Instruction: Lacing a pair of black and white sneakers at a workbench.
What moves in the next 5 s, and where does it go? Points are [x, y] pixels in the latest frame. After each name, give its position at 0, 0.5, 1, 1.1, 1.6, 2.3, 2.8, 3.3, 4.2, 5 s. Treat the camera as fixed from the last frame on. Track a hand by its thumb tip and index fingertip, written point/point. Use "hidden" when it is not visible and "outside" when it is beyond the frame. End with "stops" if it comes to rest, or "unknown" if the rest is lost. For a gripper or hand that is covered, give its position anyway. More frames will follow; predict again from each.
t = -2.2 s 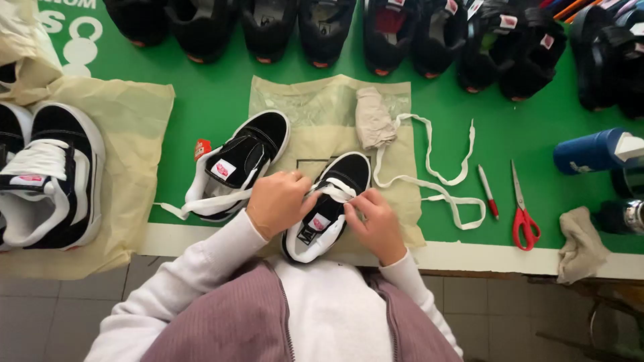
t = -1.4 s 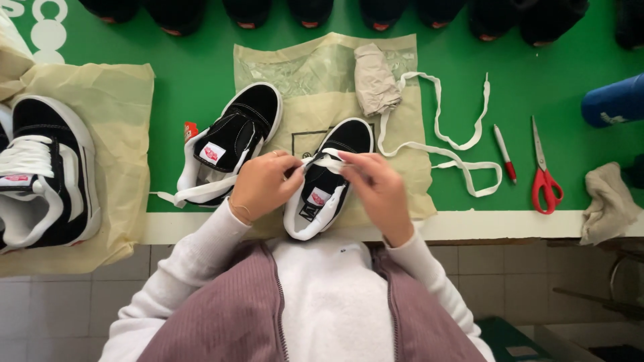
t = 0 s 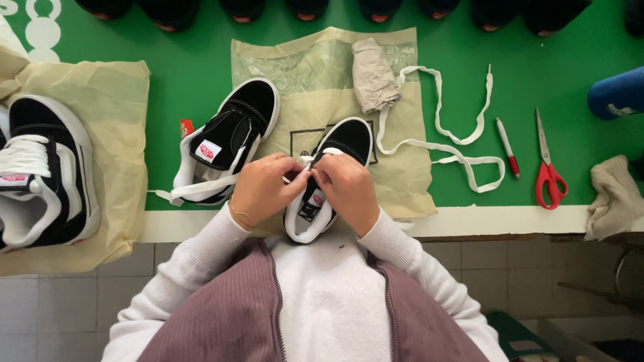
white shoelace: [310, 162] [312, 158] [308, 158] [308, 157] [308, 159] [317, 163] [296, 166] [293, 168] [318, 167] [315, 166]
left hand: [307, 174]/[301, 171] [288, 149]/[303, 148] [287, 150]/[284, 164] [288, 150]/[288, 165] [295, 163]/[297, 160] [305, 158]/[296, 158] [109, 165]/[105, 162] [32, 239]/[23, 237] [289, 172]/[284, 176] [273, 191]/[272, 185]
right hand: [315, 172]/[324, 172] [322, 169]/[327, 157] [322, 170]/[327, 161] [322, 170]/[327, 161] [323, 170]/[328, 163] [327, 147]/[329, 146] [327, 146]/[324, 153] [325, 155]/[319, 161] [331, 160]/[338, 166] [352, 215]/[348, 208]

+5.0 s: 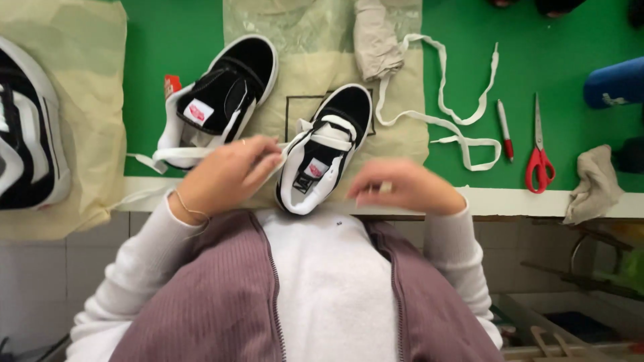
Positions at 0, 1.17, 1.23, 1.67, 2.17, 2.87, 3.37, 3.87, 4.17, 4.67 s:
white shoelace: [324, 138] [326, 138] [327, 138] [309, 134] [319, 137] [346, 143] [344, 139] [346, 141] [346, 140] [346, 147]
left hand: [279, 162]/[276, 155] [230, 146]/[220, 168] [186, 154]/[192, 175] [43, 128]/[56, 129] [121, 195]/[134, 180] [327, 160]/[330, 152] [332, 155]/[331, 153] [333, 155]/[339, 150] [340, 153]/[341, 150] [338, 151]/[338, 132]
right hand: [360, 192]/[356, 184] [494, 256]/[490, 249] [499, 262]/[497, 256] [508, 247]/[508, 245] [434, 196]/[437, 192] [350, 170]/[352, 165] [351, 169]/[346, 162] [358, 163]/[358, 151] [355, 161]/[356, 150] [378, 158]/[380, 154]

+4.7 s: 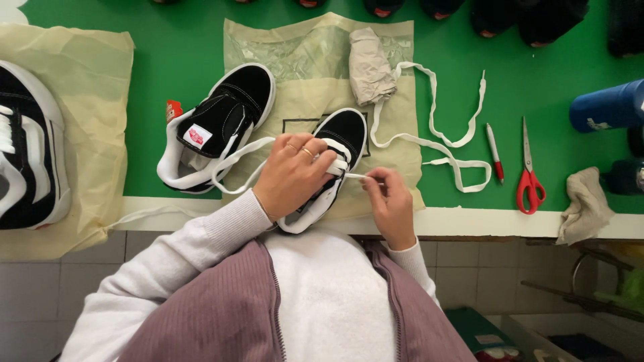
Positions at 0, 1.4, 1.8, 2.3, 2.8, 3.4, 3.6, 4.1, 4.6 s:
white shoelace: [338, 168] [342, 170] [336, 167] [315, 154] [313, 153] [308, 148] [307, 149] [309, 151] [301, 152]
left hand: [330, 172]/[330, 155] [323, 168]/[324, 152] [307, 179]/[289, 165] [293, 161]/[292, 158] [292, 160]/[291, 158] [298, 163]/[290, 165] [300, 167]/[297, 161] [297, 151]/[292, 152] [290, 150]/[281, 152]
right hand: [369, 179]/[370, 175] outside [508, 223]/[519, 208] [319, 171]/[321, 161] [312, 165]/[315, 159] [303, 168]/[312, 166] [303, 164]/[313, 163] [306, 161]/[314, 153] [309, 156]/[316, 146]

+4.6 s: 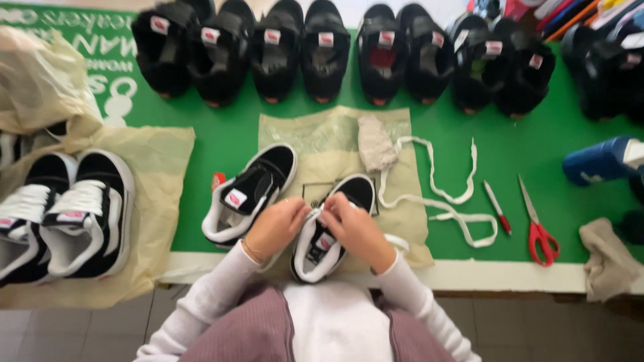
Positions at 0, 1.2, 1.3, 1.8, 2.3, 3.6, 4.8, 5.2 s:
black and white sneaker: [333, 228] [335, 230] [334, 228] [337, 227] [338, 225] [337, 226] [331, 222] [318, 221]
white shoelace: [317, 212] [313, 219] [316, 216] [325, 213] [335, 212] [339, 214] [280, 218] [296, 214]
left hand: [308, 211]/[301, 214] [103, 271]/[113, 279] [130, 280]/[133, 284] [228, 261]/[222, 252] [314, 215]/[312, 212] [320, 208]/[324, 202] [113, 242]/[132, 256] [231, 236]/[226, 218]
right hand: [323, 215]/[329, 207] [330, 213]/[331, 211] [333, 223]/[336, 214] [345, 220]/[347, 213] [352, 222]/[351, 209] [350, 227]/[363, 234] [353, 230]/[366, 238] [334, 215]/[336, 207]

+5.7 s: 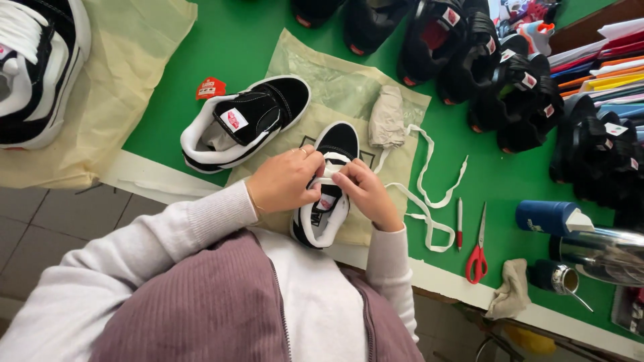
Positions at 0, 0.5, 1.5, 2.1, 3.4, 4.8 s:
white shoelace: [328, 174] [334, 174] [345, 174] [345, 174] [337, 176] [338, 174]
left hand: [317, 187]/[315, 173] [318, 169]/[321, 159] [329, 199]/[335, 186] [341, 192]/[338, 189] [314, 182]/[330, 156] [323, 199]/[294, 187]
right hand: [336, 177]/[341, 183] [357, 170]/[351, 169] [359, 201]/[353, 194] [359, 198]/[353, 191] [492, 284]/[490, 283] [454, 220]/[458, 212]

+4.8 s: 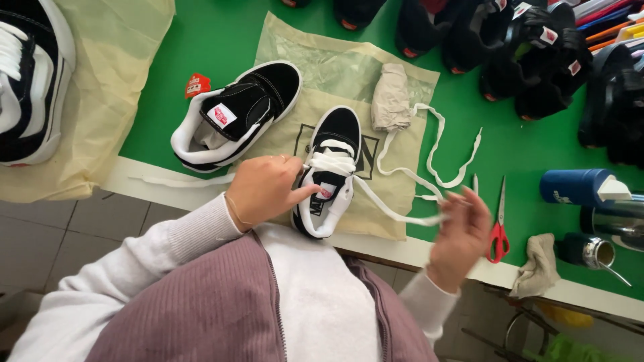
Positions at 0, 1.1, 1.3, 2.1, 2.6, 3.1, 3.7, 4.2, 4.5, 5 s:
black and white sneaker: [328, 172] [324, 167] [327, 168] [340, 169] [340, 173] [344, 172] [339, 176] stops
left hand: [319, 191]/[289, 181] [309, 156]/[311, 152] [319, 159]/[314, 155] [318, 180]/[304, 168] [308, 171]/[307, 167] [312, 180]/[310, 171] [314, 192]/[308, 186] [311, 182]/[300, 179] [312, 171]/[305, 174] [302, 171]/[290, 173]
right hand: [461, 204]/[465, 196] [350, 187]/[358, 162] [350, 188]/[357, 164] [385, 177]/[385, 153] [335, 178]/[340, 172] [331, 180]/[335, 168] [326, 180]/[330, 174] [325, 183]/[330, 176] [323, 177]/[334, 172] [343, 196]/[366, 156]

